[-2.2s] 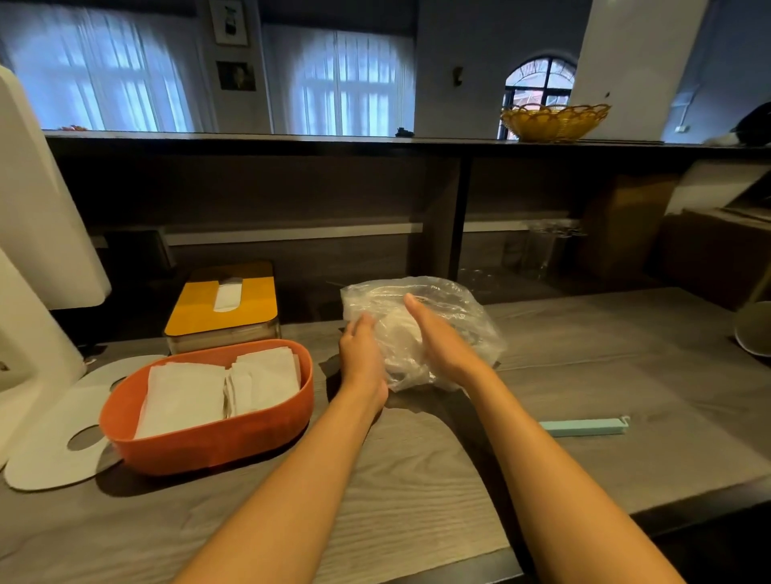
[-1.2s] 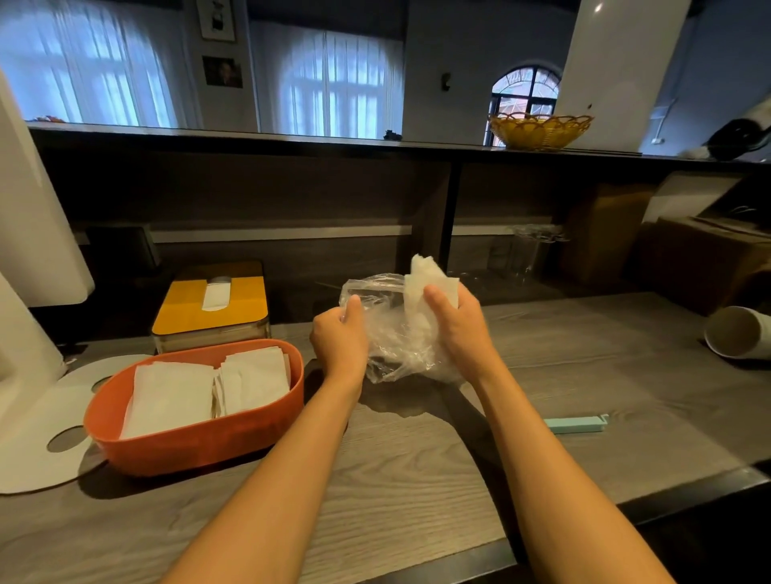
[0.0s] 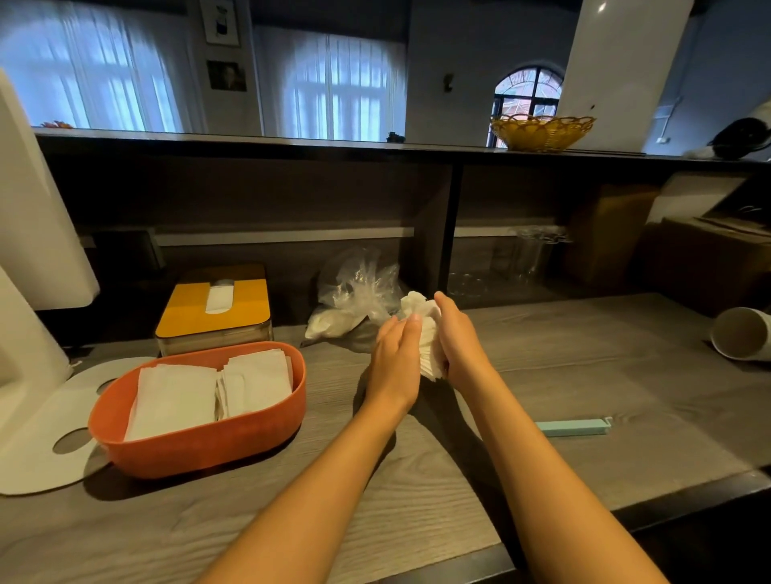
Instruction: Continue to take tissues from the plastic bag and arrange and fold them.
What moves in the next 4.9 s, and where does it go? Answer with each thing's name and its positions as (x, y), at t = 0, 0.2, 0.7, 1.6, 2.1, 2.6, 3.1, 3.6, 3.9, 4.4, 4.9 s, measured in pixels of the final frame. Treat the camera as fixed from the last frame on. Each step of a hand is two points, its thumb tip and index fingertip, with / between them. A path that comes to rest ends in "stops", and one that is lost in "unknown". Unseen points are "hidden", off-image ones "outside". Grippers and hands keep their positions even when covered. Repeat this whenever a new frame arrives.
thick stack of white tissues: (422, 334) (418, 329) (397, 329) (401, 348) (398, 355) (405, 356) (406, 359) (391, 356) (387, 353) (401, 362) (416, 367)
left hand: (415, 312)/(426, 310) (420, 316)/(431, 319) (401, 332)/(401, 327) (372, 315)/(402, 318) (367, 319)/(401, 324) (396, 341)/(409, 340) (371, 320)/(412, 326) (392, 353)/(398, 344) (381, 346)/(389, 339) (357, 313)/(406, 325) (418, 369)/(422, 344)
right hand: (431, 298)/(413, 312) (439, 292)/(414, 309) (429, 302)/(417, 315) (409, 308)/(404, 318) (427, 295)/(423, 289) (419, 321)/(418, 314) (452, 278)/(449, 271) (456, 310)/(460, 304) (425, 340)/(433, 350) (421, 309)/(414, 286) (422, 306)/(424, 316)

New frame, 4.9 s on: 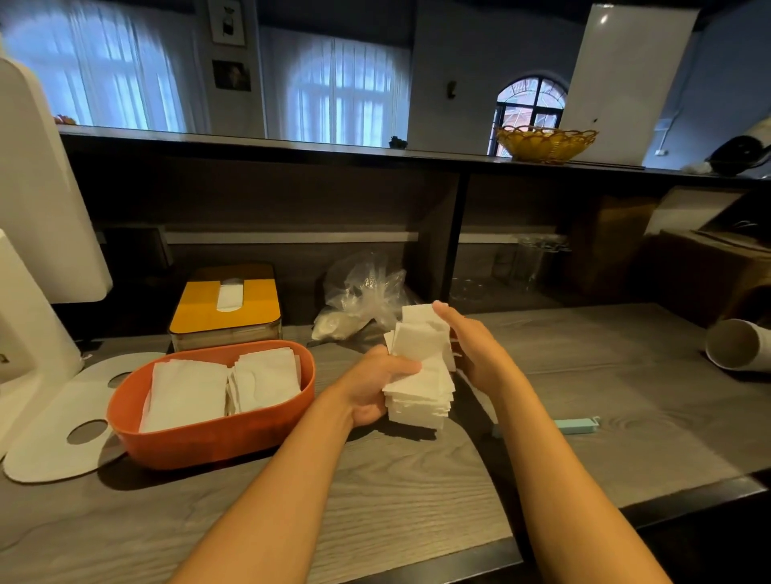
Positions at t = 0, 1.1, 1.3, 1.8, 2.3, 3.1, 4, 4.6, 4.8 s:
thick stack of white tissues: (420, 368) (416, 414) (402, 429) (398, 418) (401, 421) (264, 344) (193, 381) (175, 387) (175, 387)
left hand: (422, 371)/(427, 346) (421, 418)/(432, 365) (402, 434)/(424, 371) (376, 409)/(374, 381) (363, 379)/(371, 375) (223, 310)/(224, 305) (159, 336)/(184, 351) (237, 243)/(266, 276) (310, 252)/(335, 268)
right hand: (427, 309)/(428, 319) (430, 383)/(422, 355) (427, 411)/(412, 394) (419, 402)/(416, 382) (423, 383)/(426, 380) (272, 327)/(269, 318) (208, 339)/(220, 332) (337, 263)/(326, 270) (351, 285)/(398, 273)

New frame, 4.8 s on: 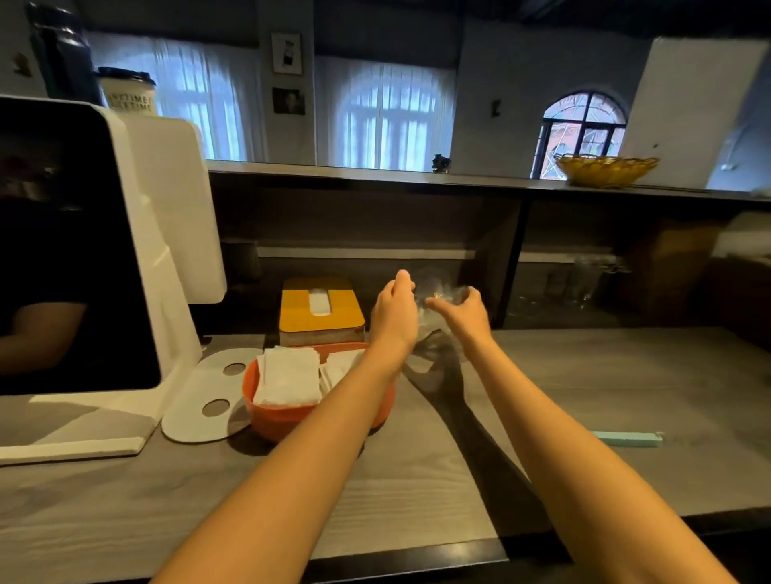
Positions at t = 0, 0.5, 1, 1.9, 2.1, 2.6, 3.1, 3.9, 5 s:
clear plastic bag: (438, 319) (467, 331) (470, 358) (493, 354) (479, 349) (461, 346) (463, 348) (479, 345) (461, 328)
small stack of white tissues: hidden hidden hidden hidden hidden (447, 336) (470, 335) (540, 331) (517, 359)
left hand: (401, 270)/(416, 284) (446, 321)/(433, 300) (417, 342)/(428, 354) (489, 334)/(463, 326) (422, 333)/(431, 342) (416, 334)/(430, 330) (434, 329)/(441, 322) (432, 328)/(408, 316) (484, 333)/(480, 326)
right hand: (424, 298)/(463, 289) (466, 291)/(462, 311) (463, 311)/(448, 329) (474, 336)/(459, 336) (476, 330)/(460, 339) (455, 336)/(455, 325) (470, 322)/(448, 331) (533, 312)/(531, 311) (513, 325)/(511, 329)

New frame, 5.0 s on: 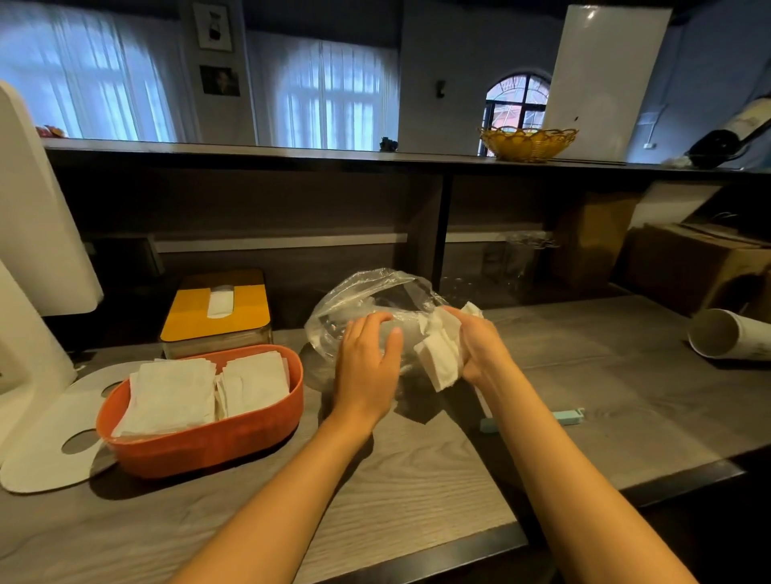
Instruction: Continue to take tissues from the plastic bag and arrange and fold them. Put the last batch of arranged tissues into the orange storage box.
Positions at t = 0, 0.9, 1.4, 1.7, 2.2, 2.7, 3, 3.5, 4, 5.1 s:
clear plastic bag: (373, 319) (400, 313) stops
small stack of white tissues: (446, 344) (403, 349) (388, 357) (382, 362) (387, 357) (405, 376) (386, 406) (385, 413) (307, 393) (230, 381)
left hand: (397, 323)/(397, 315) (410, 348)/(396, 332) (389, 356)/(381, 346) (345, 329)/(393, 343) (383, 357)/(374, 348) (394, 362)/(390, 341) (366, 384)/(366, 364) (353, 368)/(367, 377) (321, 346)/(324, 331) (170, 324)/(182, 351)
right hand: (434, 311)/(435, 314) (413, 311)/(406, 309) (466, 296)/(456, 308) (409, 330)/(402, 346) (404, 354)/(408, 367) (415, 373)/(416, 345) (390, 392)/(396, 372) (401, 362)/(395, 375) (340, 288)/(343, 337) (239, 328)/(242, 313)

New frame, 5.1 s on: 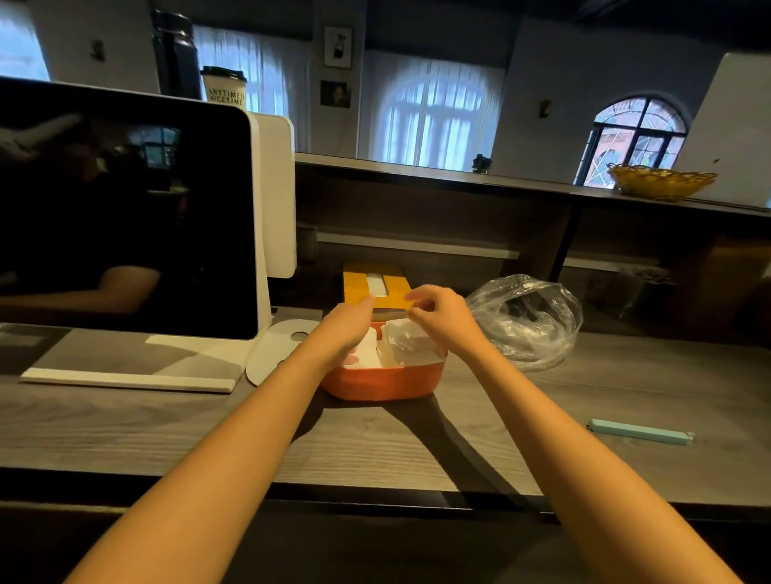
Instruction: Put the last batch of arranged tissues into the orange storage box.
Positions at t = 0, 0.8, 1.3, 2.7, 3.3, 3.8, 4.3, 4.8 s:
small stack of white tissues: (412, 341) (411, 362) (411, 362) hidden hidden hidden hidden hidden
orange oval storage box: (385, 364) (385, 364) (385, 364) (385, 364) (385, 364) (385, 364) (385, 364) (426, 378)
white oval lid with two holes: (281, 349) (281, 349) (294, 351) (419, 335) (424, 347) (421, 350) stops
left hand: (369, 295)/(362, 316) (323, 288)/(340, 311) (249, 340)/(267, 344) (358, 302)/(366, 293) (374, 321)/(382, 329) (385, 317)/(387, 321) (417, 333)/(415, 317) (379, 325)/(380, 332)
right hand: (407, 307)/(405, 296) (402, 280)/(383, 302) (297, 350)/(320, 355) (465, 316)/(468, 302) (464, 330)/(458, 326) (453, 333)/(456, 326) (437, 343)/(454, 335) (466, 348)/(467, 359)

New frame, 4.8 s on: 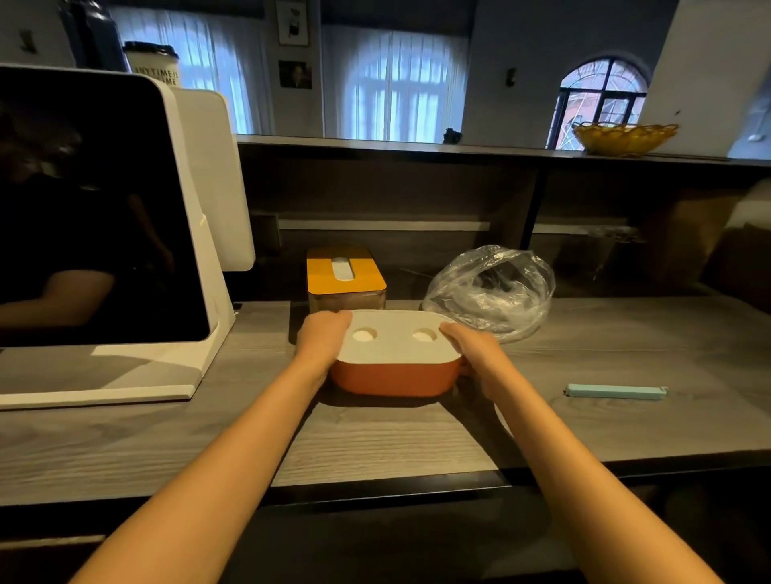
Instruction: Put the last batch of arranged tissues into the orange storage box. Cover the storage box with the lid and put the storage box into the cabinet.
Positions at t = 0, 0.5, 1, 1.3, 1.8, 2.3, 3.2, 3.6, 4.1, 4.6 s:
orange oval storage box: (395, 361) (419, 345) (483, 262) (449, 288) (427, 285) (422, 272) (452, 303) stops
white oval lid with two holes: (395, 336) (417, 322) (454, 279) (433, 328) (430, 340) (409, 305) (442, 328) (456, 337) stops
tissue box with yellow top: (345, 279) (345, 279) (345, 279) (345, 279) (345, 279) (347, 287) (357, 292) (348, 286) (338, 265) (340, 254)
left hand: (348, 311)/(350, 318) (372, 299)/(374, 307) (392, 250)/(399, 265) (404, 249)/(411, 279) (418, 273)/(390, 271) (374, 295)/(353, 262) (384, 273)/(376, 271) (320, 266)/(305, 258) (317, 268)/(309, 264) (314, 258)/(309, 260)
right hand: (440, 325)/(442, 336) (469, 289)/(455, 300) (477, 268)/(518, 202) (443, 348)/(457, 240) (471, 272)/(466, 294) (444, 258)/(450, 285) (468, 289)/(494, 304) (366, 275)/(396, 270) (379, 271)/(390, 273) (352, 257)/(357, 268)

